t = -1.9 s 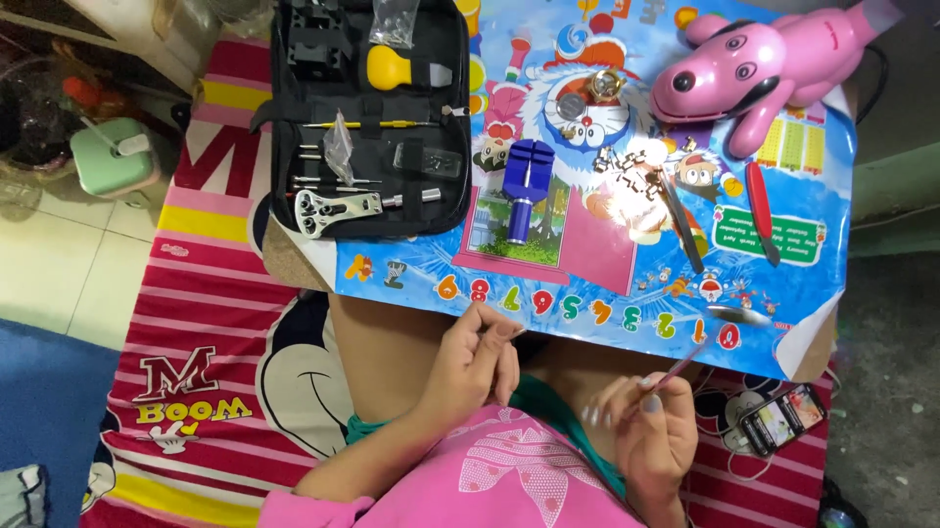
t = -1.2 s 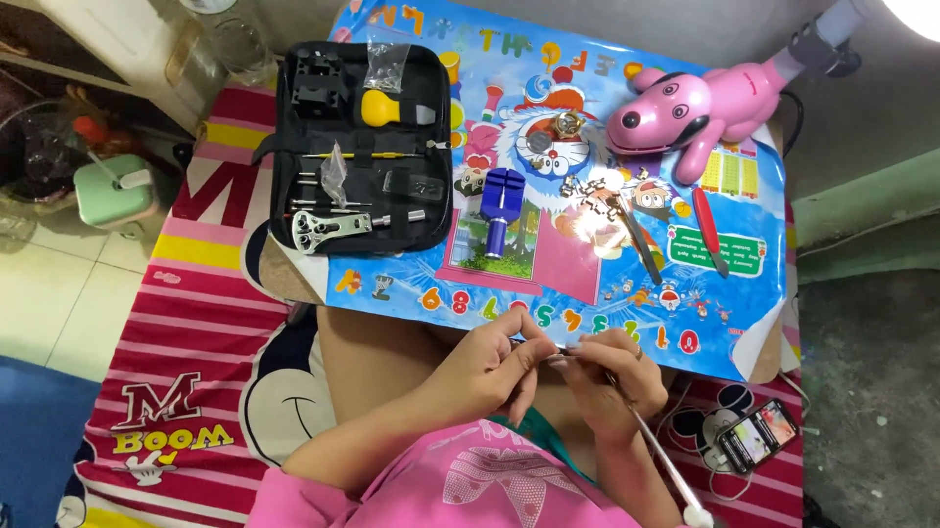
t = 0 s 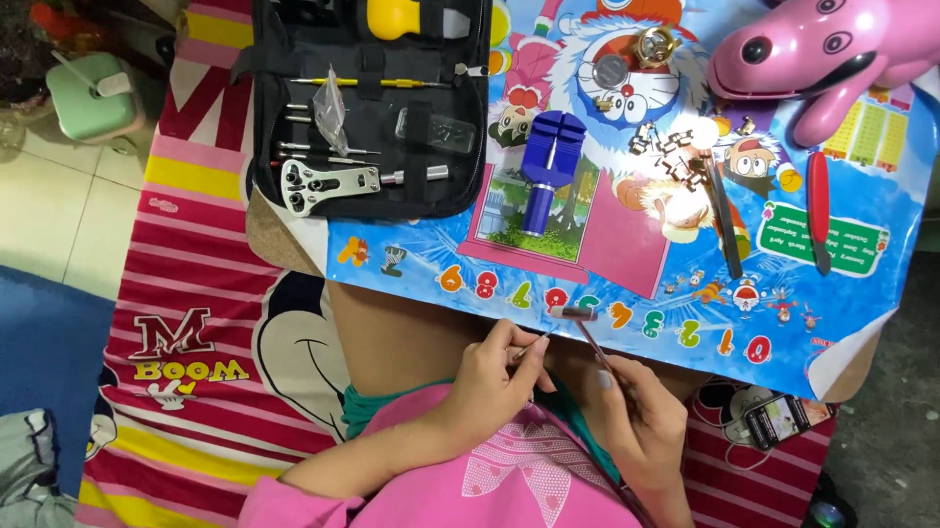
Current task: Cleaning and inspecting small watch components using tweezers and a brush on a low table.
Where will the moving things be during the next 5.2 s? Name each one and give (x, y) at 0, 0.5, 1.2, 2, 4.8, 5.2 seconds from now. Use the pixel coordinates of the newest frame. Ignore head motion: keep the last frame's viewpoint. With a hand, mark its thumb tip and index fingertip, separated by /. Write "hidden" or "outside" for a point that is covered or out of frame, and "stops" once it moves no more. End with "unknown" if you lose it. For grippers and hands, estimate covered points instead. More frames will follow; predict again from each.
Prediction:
small watchmaker's hammer: (604, 362) (618, 361) (606, 358) (648, 438) (931, 379) (931, 379)
left hand: (547, 348)/(537, 358) (547, 349)/(538, 362) (550, 350)/(540, 364) (549, 356)/(541, 366) outside (698, 67)/(684, 43)
right hand: (604, 380)/(601, 361) (632, 404)/(626, 374) (631, 412)/(606, 381) (627, 400)/(629, 373) unknown

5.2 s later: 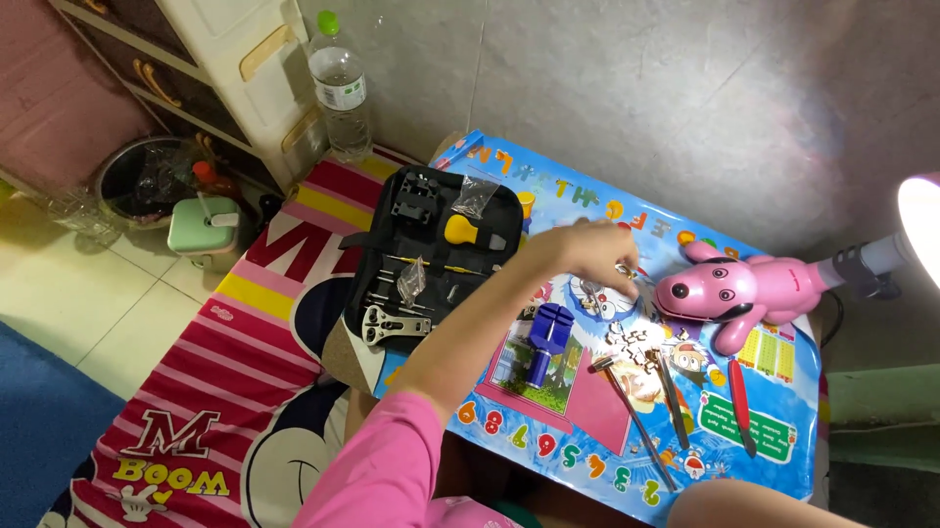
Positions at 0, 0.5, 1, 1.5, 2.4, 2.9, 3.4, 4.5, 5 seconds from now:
small clear plastic box: (458, 295) (478, 299) (497, 303) (549, 269) (621, 272) (613, 275) (499, 212) (528, 187) (506, 120)
left hand: (631, 289)/(623, 273) (534, 175)/(519, 136) (546, 212)/(534, 165) (587, 223)/(574, 181) (584, 286)/(591, 219) (598, 258)/(612, 251) (502, 172)/(509, 173) (522, 151)/(501, 155) (483, 107)/(464, 132)
right hand: outside/(908, 485) (487, 316)/(495, 285) (522, 309)/(532, 311) (563, 284)/(557, 262) (608, 282)/(600, 256) (612, 269)/(593, 243) (527, 217)/(531, 211) (494, 192)/(495, 191) (560, 225)/(562, 213)

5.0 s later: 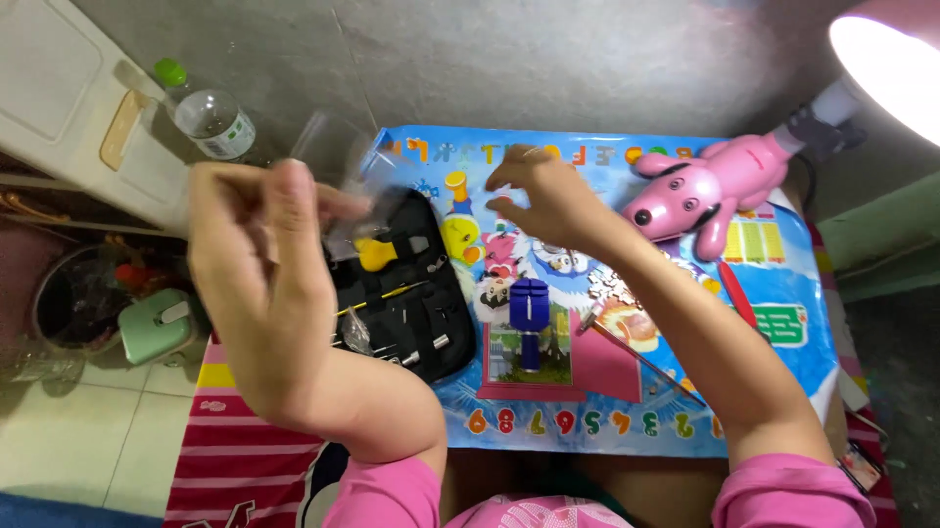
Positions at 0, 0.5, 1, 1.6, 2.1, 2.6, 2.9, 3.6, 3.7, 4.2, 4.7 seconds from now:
dark metal tweezers: hidden (664, 316) (665, 271) (504, 184) (499, 205) (486, 215) (504, 192) (450, 252) (444, 262) (436, 268) (449, 255)
small clear plastic box: (338, 169) (386, 176) (399, 198) (379, 207) (388, 216) (392, 213) (400, 214) (389, 212) (385, 212) stops
left hand: (294, 173)/(297, 200) (353, 140)/(359, 168) (375, 176)/(393, 171) (362, 182)/(384, 177) (399, 195)/(401, 180) (395, 194)/(402, 181) (401, 197)/(412, 188) (377, 197)/(388, 185) stops
right hand: (491, 207)/(490, 193) (672, 336)/(693, 341) (667, 281)/(669, 276) (527, 170)/(523, 173) (508, 205)/(494, 198) (492, 217)/(479, 208) (507, 193)/(499, 187) (451, 251)/(440, 245) (437, 266)/(421, 259) (432, 274)/(411, 267) (442, 260)/(427, 256)

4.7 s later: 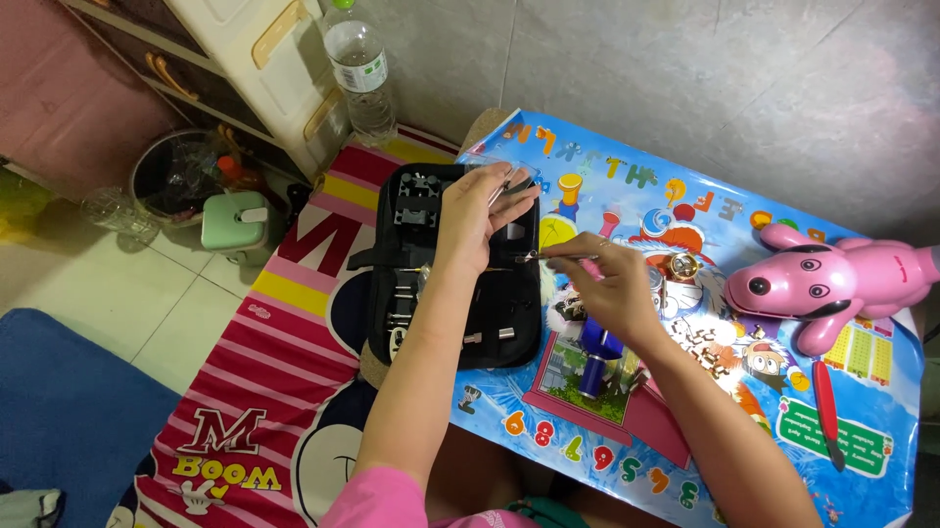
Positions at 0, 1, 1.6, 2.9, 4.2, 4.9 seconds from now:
dark metal tweezers: (564, 257) (560, 264) (553, 268) (562, 267) (590, 221) (558, 283)
small clear plastic box: (505, 186) (510, 190) (511, 191) (513, 191) (526, 220) (506, 192)
left hand: (504, 173)/(514, 166) (515, 179)/(523, 176) (516, 178)/(524, 177) (520, 183)/(527, 179) (533, 195)/(540, 197) (514, 182)/(523, 182)
right hand: (555, 259)/(544, 250) (551, 269)/(541, 262) (546, 273)/(533, 262) (553, 272)/(539, 264) (603, 223)/(596, 217) (549, 288)/(534, 282)

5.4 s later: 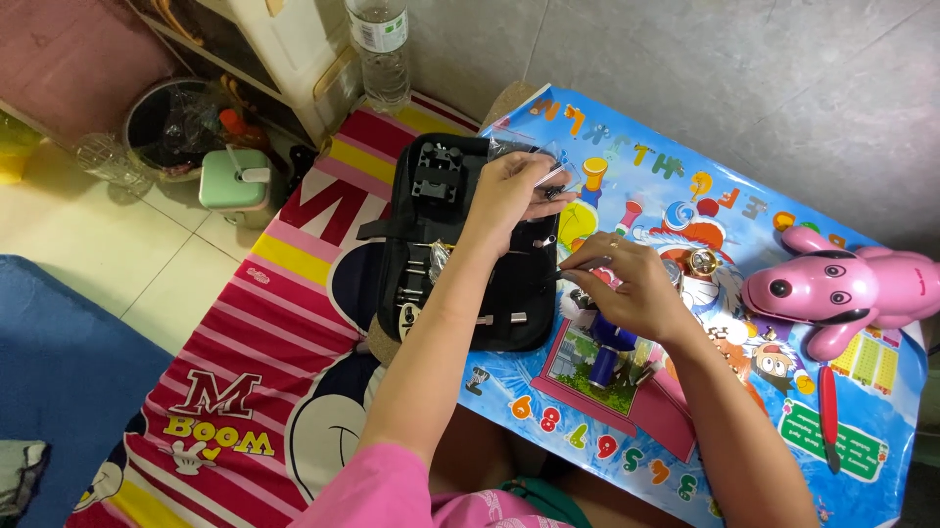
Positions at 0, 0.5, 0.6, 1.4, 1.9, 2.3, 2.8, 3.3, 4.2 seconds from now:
dark metal tweezers: (582, 267) (629, 223) (638, 222) (581, 284) (625, 219) (592, 275) (605, 270) (621, 244) (598, 274)
small clear plastic box: (539, 175) (559, 203) (560, 201) (554, 188) (563, 209) (557, 190) stops
left hand: (551, 164)/(558, 163) (572, 177)/(577, 178) (567, 174)/(572, 176) (561, 171)/(567, 171) (577, 183)/(581, 185) (562, 171)/(569, 170) stops
right hand: (571, 272)/(562, 264) (631, 222)/(632, 218) (641, 222)/(637, 217) (575, 286)/(555, 287) (636, 225)/(628, 218) (587, 278)/(572, 276) (598, 268)/(582, 268) (626, 246)/(616, 243) (602, 275)/(583, 275)

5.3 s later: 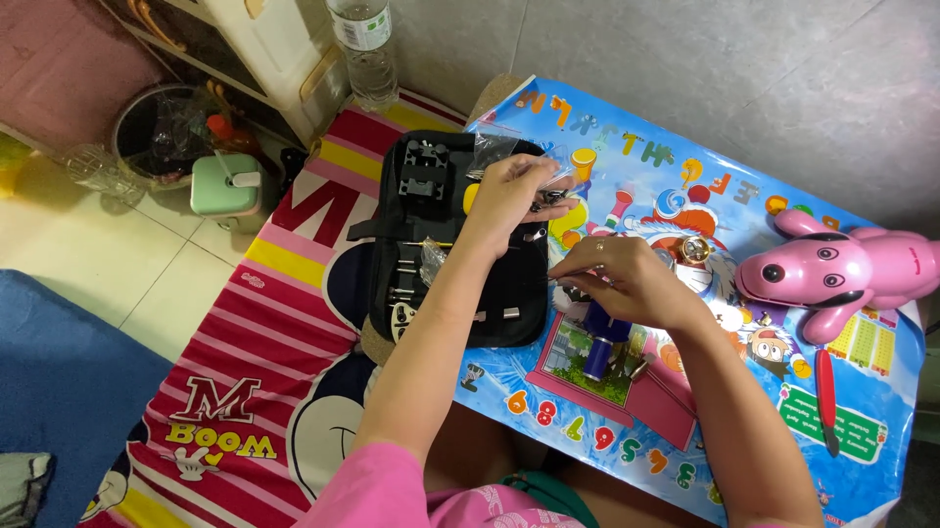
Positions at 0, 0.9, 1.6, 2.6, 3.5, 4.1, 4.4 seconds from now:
dark metal tweezers: (573, 276) (643, 235) (660, 223) (656, 222) (651, 249) (669, 222) (659, 227)
small clear plastic box: (545, 188) (550, 201) (558, 209) (568, 216) stops
left hand: (554, 165)/(561, 165) (549, 171)/(554, 176) (569, 177)/(575, 184) (585, 190)/(589, 194) (577, 186)/(579, 188) (585, 193)/(587, 199) (576, 191)/(579, 196)
right hand: (565, 277)/(548, 278) (644, 240)/(632, 229) (645, 225)/(641, 216) (656, 225)/(650, 216) (651, 256)/(644, 244) (649, 228)/(646, 214) (651, 231)/(644, 219)

